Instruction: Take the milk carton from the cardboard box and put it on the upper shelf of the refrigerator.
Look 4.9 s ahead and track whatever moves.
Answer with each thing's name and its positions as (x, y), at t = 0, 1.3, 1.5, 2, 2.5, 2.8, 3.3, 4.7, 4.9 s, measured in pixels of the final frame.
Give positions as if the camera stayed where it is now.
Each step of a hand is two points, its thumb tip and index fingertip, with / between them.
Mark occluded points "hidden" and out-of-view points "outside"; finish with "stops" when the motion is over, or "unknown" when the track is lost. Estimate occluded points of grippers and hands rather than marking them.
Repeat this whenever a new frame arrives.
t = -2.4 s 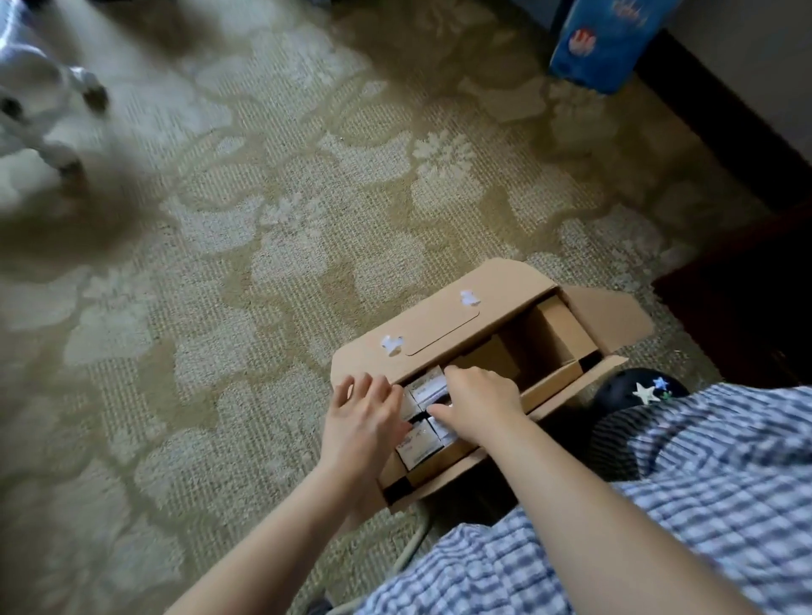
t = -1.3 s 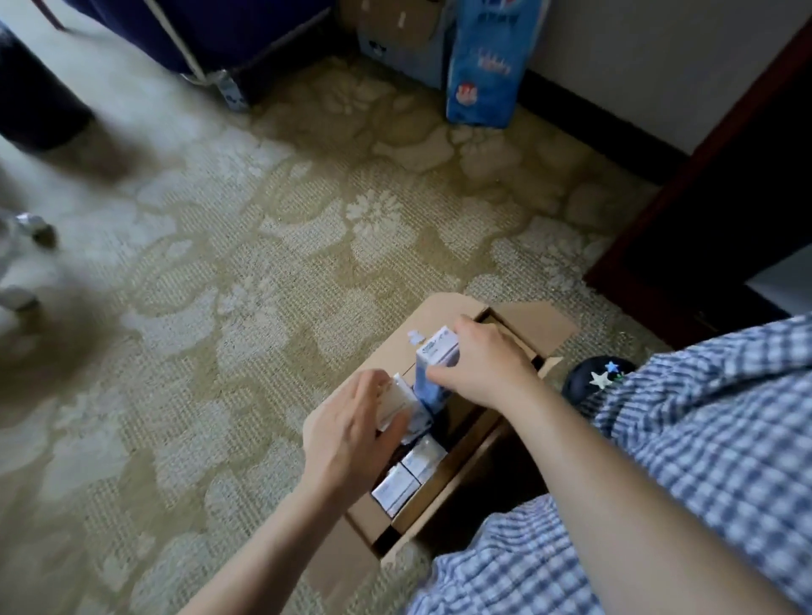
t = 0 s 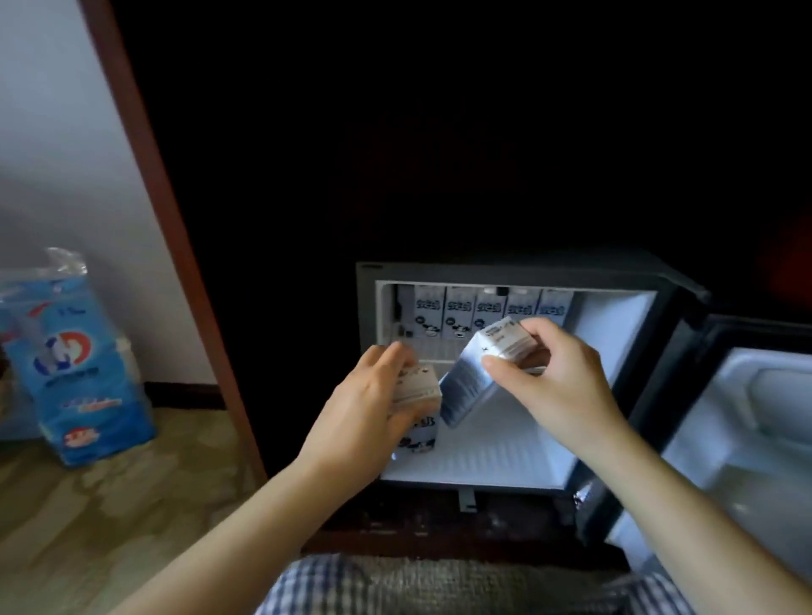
blue and white milk carton: (416, 408) (446, 427) (450, 426) (444, 425) (442, 412) (442, 404) (437, 400) hidden (421, 426)
blue and white milk carton: (482, 369) (476, 425) (471, 424) (467, 421) (465, 412) (464, 406) (458, 397) hidden (447, 425)
left hand: (437, 394)/(418, 359) (435, 425)/(443, 403) (439, 422)/(445, 402) (441, 426)/(435, 424) (442, 417)/(433, 406) (440, 404)/(431, 394) (439, 405)/(432, 397) (240, 541)/(226, 519) outside
right hand: (483, 361)/(495, 343) (460, 419)/(483, 415) (455, 421)/(476, 415) (462, 406)/(470, 420) (463, 396)/(462, 411) (463, 388)/(465, 410) (457, 381)/(457, 398) (259, 523)/(285, 530) outside

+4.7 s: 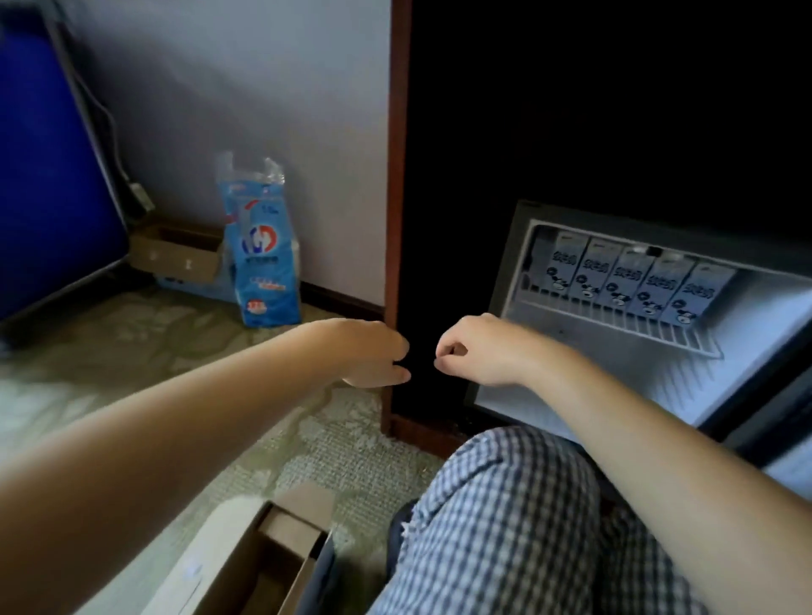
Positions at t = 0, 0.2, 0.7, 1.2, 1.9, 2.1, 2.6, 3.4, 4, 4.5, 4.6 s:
blue and white milk carton: hidden hidden outside outside outside outside outside (234, 555) (512, 345) (619, 350) (623, 353)
blue and white milk carton: hidden outside outside outside outside outside outside (284, 478) (558, 315) (667, 339) (665, 342)
left hand: (411, 367)/(395, 357) (340, 427)/(338, 409) outside outside outside outside outside (249, 545)/(246, 504) (512, 350)/(518, 318) (620, 338)/(622, 320) (624, 341)/(627, 328)
right hand: (428, 358)/(438, 373) (357, 429)/(370, 438) outside outside outside outside outside (283, 460)/(307, 454) (578, 312)/(589, 319) (667, 325)/(675, 329) (664, 329)/(675, 344)

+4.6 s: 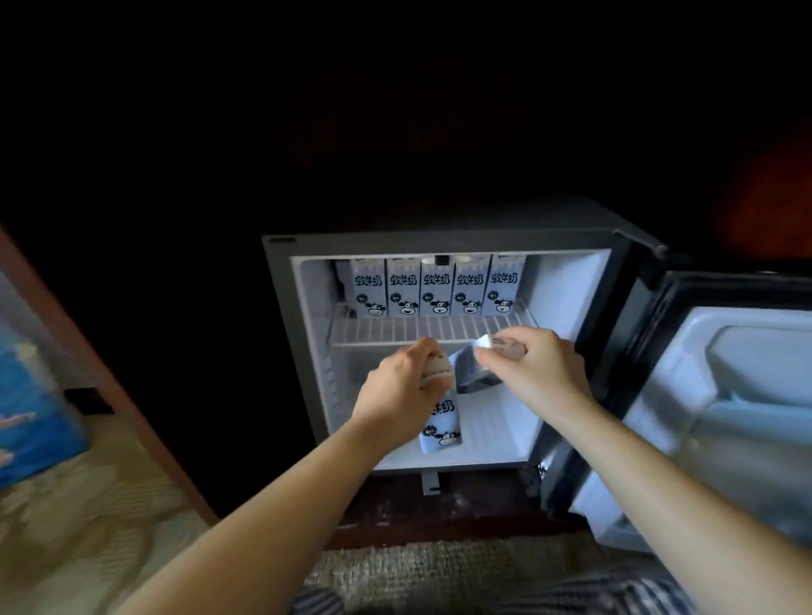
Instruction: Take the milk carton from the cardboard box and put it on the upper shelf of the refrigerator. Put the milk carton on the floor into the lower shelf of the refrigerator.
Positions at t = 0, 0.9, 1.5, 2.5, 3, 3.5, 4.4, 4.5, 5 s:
blue and white milk carton: (438, 403) (435, 411) (450, 398) (443, 382) (443, 383) (444, 383) (440, 372) stops
blue and white milk carton: (481, 364) (467, 399) (472, 395) (470, 375) stops
left hand: (442, 375)/(441, 355) (429, 399)/(437, 386) (450, 394)/(437, 379) (438, 390)/(434, 398) (440, 392)/(441, 397) (443, 393)/(448, 399) (489, 422)/(468, 411) (542, 435)/(513, 420) outside
right hand: (475, 348)/(492, 360) (463, 386)/(472, 385) (471, 373)/(484, 372) (451, 381)/(461, 381) (458, 385)/(466, 382) (461, 388)/(467, 386) (528, 413)/(542, 419) (573, 434)/(583, 439) outside

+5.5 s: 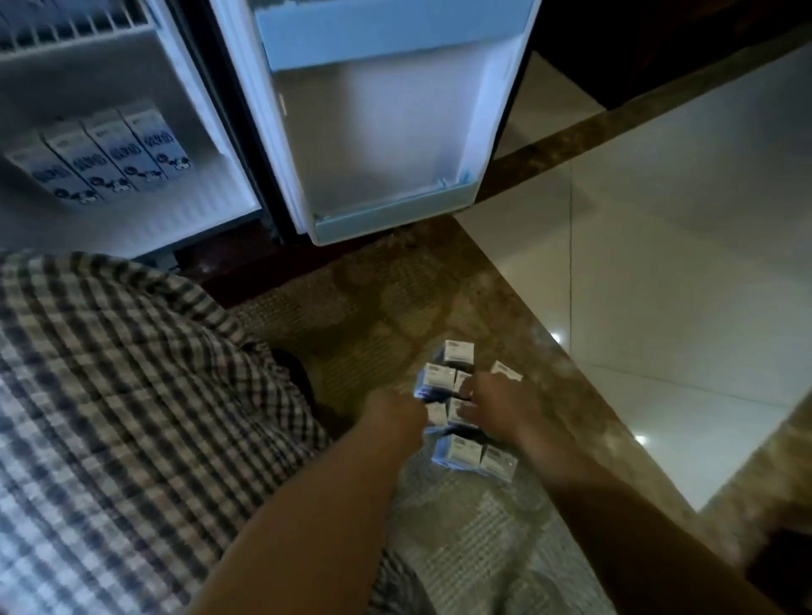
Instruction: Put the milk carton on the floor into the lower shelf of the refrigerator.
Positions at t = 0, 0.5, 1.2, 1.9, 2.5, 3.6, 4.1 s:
blue and white milk carton: (434, 415) (439, 416) (433, 412) (420, 403) (225, 138) outside outside
blue and white milk carton: (458, 453) (454, 449) (455, 443) (475, 392) (286, 90) outside outside
left hand: (425, 424)/(417, 407) (434, 430)/(431, 407) (424, 418)/(424, 409) (422, 364)/(419, 365) (197, 53)/(205, 44) outside outside
right hand: (457, 404)/(463, 401) (454, 472)/(458, 440) (453, 450)/(460, 432) (471, 368)/(493, 368) (262, 46)/(313, 45) outside outside

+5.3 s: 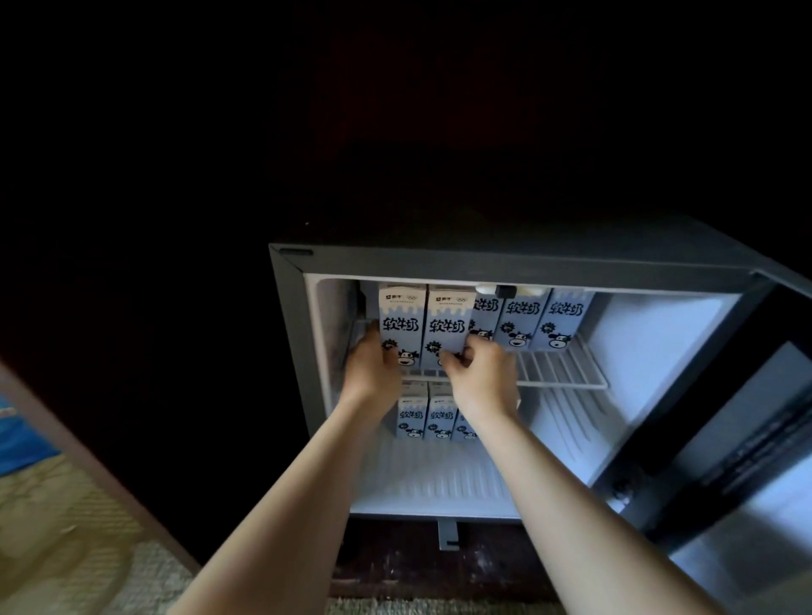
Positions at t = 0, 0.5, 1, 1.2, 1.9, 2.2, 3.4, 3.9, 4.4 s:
left hand: (388, 344)/(394, 328) (390, 348)/(390, 334) (435, 408)/(435, 409) (527, 489)/(495, 508) outside outside outside outside outside
right hand: (443, 350)/(447, 352) (446, 348)/(450, 353) (497, 399)/(495, 413) (573, 453)/(577, 466) outside outside outside outside outside

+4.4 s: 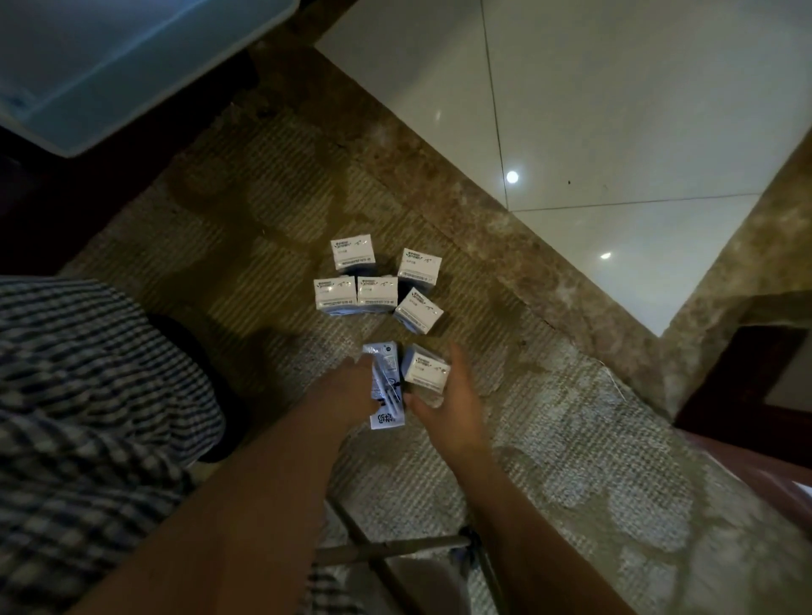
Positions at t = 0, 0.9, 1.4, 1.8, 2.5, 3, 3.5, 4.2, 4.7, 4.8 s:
blue and white milk carton: (384, 384) (375, 370) (384, 347) (387, 348) (273, 332) hidden hidden hidden hidden hidden
blue and white milk carton: (425, 370) (425, 370) (425, 370) (424, 368) (376, 329) hidden hidden hidden hidden hidden
left hand: (378, 398)/(367, 355) (397, 421)/(365, 350) (375, 360)/(377, 323) (378, 350)/(380, 314) (264, 327)/(266, 272) unknown
right hand: (408, 397)/(446, 343) (383, 392)/(370, 401) (403, 398)/(392, 409) (415, 390)/(428, 342) (350, 335)/(367, 300) unknown

